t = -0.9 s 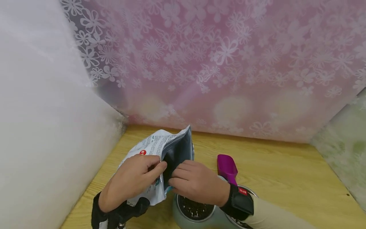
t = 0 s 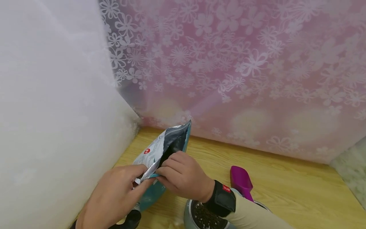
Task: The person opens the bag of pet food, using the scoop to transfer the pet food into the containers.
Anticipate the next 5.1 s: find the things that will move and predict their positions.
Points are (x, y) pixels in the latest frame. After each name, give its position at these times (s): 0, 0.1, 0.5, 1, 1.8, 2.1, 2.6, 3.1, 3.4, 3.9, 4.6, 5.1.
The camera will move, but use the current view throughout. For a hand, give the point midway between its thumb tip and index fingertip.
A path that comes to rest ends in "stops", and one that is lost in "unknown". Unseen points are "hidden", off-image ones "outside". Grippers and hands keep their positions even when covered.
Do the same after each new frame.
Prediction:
teal and white pet food bag: (159, 165) (158, 166) (156, 170) (153, 173) (153, 173) (153, 173) (154, 172) (154, 172) (154, 172) (155, 173) stops
left hand: (152, 182) (151, 183) (149, 184) (139, 187) (149, 176) (150, 174) (150, 175) (153, 173) (153, 173) (153, 174) (155, 173) (156, 173)
right hand: (160, 175) (160, 174) (152, 174) (149, 177) (153, 168) (154, 167) (157, 165) (162, 158) (161, 158) (168, 151) (173, 149) (178, 144)

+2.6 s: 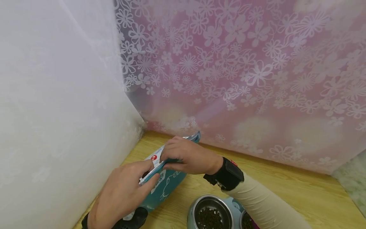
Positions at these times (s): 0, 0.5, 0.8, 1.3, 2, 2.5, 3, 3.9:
teal and white pet food bag: (162, 174) (162, 174) (162, 174) (163, 175) (164, 175) (164, 176) (163, 172) (159, 155)
left hand: (159, 176) (161, 175) (161, 174) (161, 176) (163, 175) (164, 175) (161, 169) (149, 143)
right hand: (165, 167) (170, 161) (169, 161) (176, 154) (180, 153) (185, 148) (192, 140) (161, 216)

